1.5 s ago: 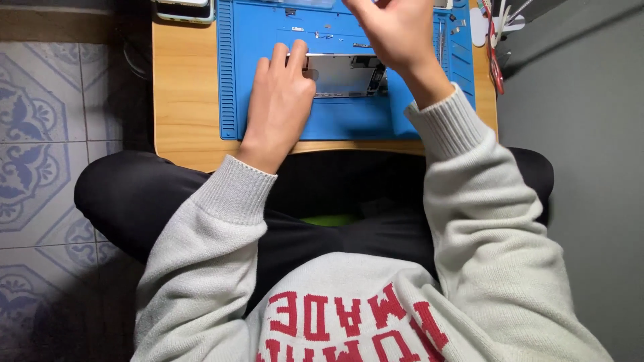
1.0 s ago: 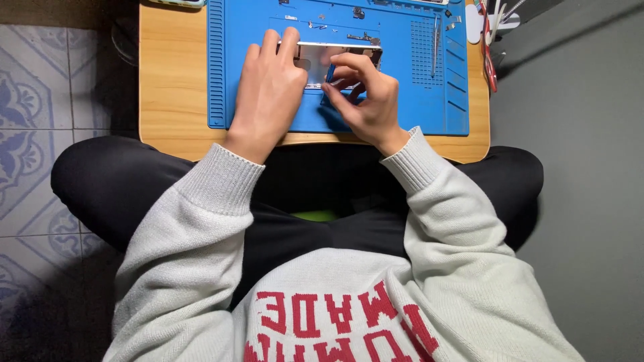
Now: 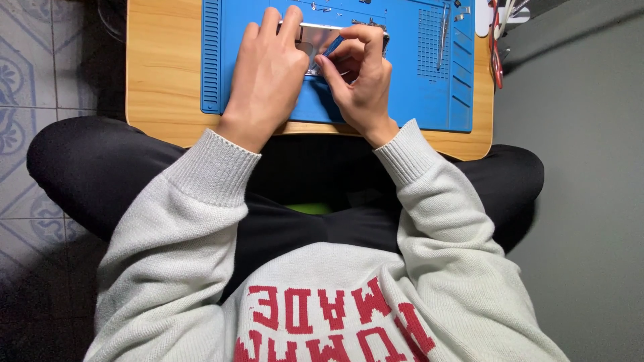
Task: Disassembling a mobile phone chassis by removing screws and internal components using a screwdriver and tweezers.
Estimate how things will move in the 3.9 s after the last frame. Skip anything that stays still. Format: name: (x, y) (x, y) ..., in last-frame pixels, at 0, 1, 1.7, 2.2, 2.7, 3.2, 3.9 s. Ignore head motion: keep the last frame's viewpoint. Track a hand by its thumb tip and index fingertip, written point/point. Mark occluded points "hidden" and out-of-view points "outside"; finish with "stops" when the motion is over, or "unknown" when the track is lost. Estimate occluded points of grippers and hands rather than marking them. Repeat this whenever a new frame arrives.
left hand: (289, 60)/(289, 71) (308, 78)/(290, 68) (308, 68)/(291, 69) (308, 69)/(292, 68) (293, 64)/(291, 71) (290, 59)/(292, 71) (293, 58)/(296, 68)

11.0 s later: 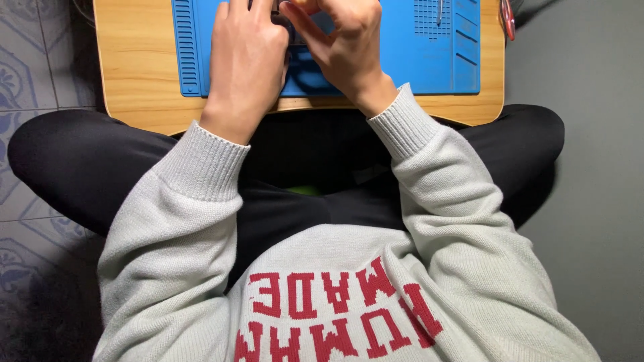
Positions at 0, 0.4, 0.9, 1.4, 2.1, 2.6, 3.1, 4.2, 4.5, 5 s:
blue precision screwdriver: (295, 9) (295, 9) (289, 4) (294, 11) (290, 2) (324, 11) hidden hidden (314, 64) hidden
left hand: (276, 40)/(273, 44) (274, 35)/(271, 43) (272, 23)/(269, 36) (267, 23)/(266, 12) (276, 35)/outside (274, 38)/outside (248, 4)/outside (261, 8)/outside (261, 8)/outside (262, 1)/outside
right hand: (283, 5)/(293, 11) (283, 0)/(295, 10) outside/(292, 2) outside outside (333, 7)/outside (291, 49)/(294, 46) (279, 64)/(281, 58) (279, 61)/(278, 63) (279, 53)/(281, 59)

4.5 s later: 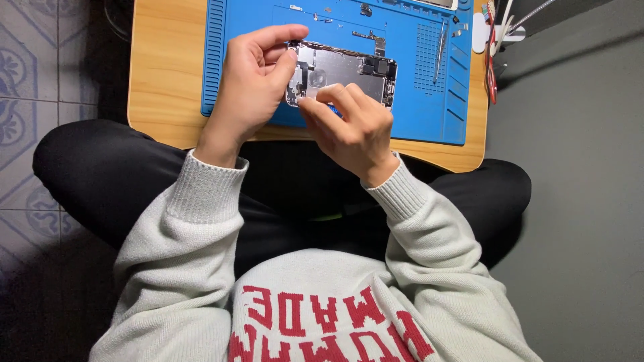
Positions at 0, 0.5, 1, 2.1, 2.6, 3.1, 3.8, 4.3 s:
silver phone chassis: (340, 76) (343, 71) (347, 66) (319, 70) (316, 70) (318, 71) (324, 68) (330, 68)
blue precision screwdriver: (333, 109) hidden hidden outside outside outside hidden hidden
metal tweezers: (440, 54) (440, 54) (440, 54) (440, 54) (440, 54) (440, 54) (448, 38) (439, 37)
left hand: (291, 54)/(309, 34) (292, 48)/(305, 27) (296, 45)/(308, 25) (274, 46)/(289, 25) (290, 75)/(299, 36) (299, 77)/(304, 41) (311, 93)/(296, 35) (314, 90)/(298, 40)
right hand: (303, 102)/(302, 104) (304, 96)/(305, 101) (305, 95)/(308, 100) outside outside outside (445, 38)/(448, 30) (457, 27)/(456, 15)

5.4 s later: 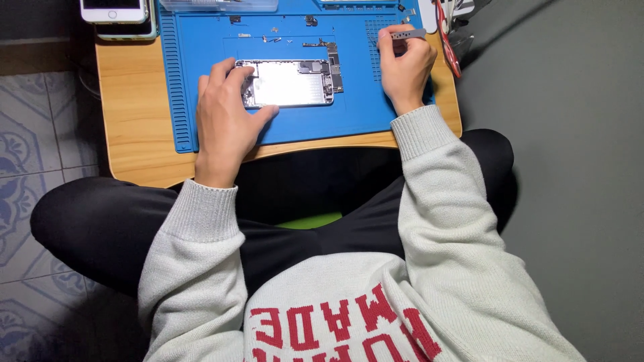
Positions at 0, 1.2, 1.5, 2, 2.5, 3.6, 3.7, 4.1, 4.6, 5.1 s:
metal tweezers: (402, 34) (398, 34) (396, 36) (297, 93) (281, 105) (288, 114) (288, 115) (287, 114) (288, 113) (311, 70)
left hand: (275, 106)/(249, 69) (274, 107)/(251, 71) (259, 106)/(245, 64) (249, 107)/(242, 43) (240, 107)/(241, 61) (243, 102)/(242, 67) stops
right hand: (384, 30)/(382, 39) (382, 28)/(379, 39) (379, 29)/(375, 34) (285, 95)/(285, 92) (270, 108)/(270, 105) (268, 113)/(269, 111) (268, 113)/(269, 110) (267, 111)/(270, 110) (267, 111)/(270, 109) (304, 65)/(292, 65)

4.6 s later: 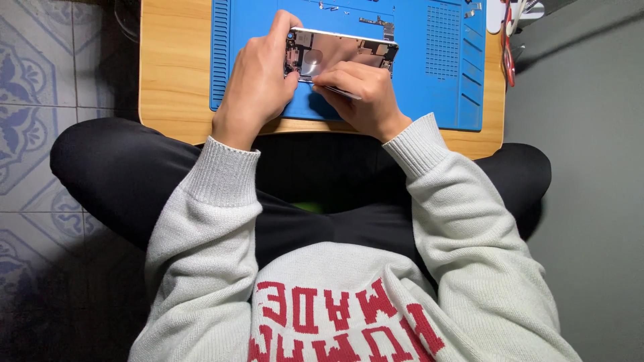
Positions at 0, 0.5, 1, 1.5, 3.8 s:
silver phone chassis: (340, 58) (336, 60) (339, 55) (335, 42) (337, 42)
metal tweezers: (338, 90) (378, 47) (393, 46) (411, 19) (452, 30)
left hand: (292, 72)/(296, 36) (290, 72)/(296, 33) (289, 67)/(296, 30) (287, 55)/(290, 13) (286, 56)/(294, 7)
right hand: (314, 84)/(317, 82) (368, 41)/(356, 39) (377, 36)/(368, 35) (379, 46)/outside outside

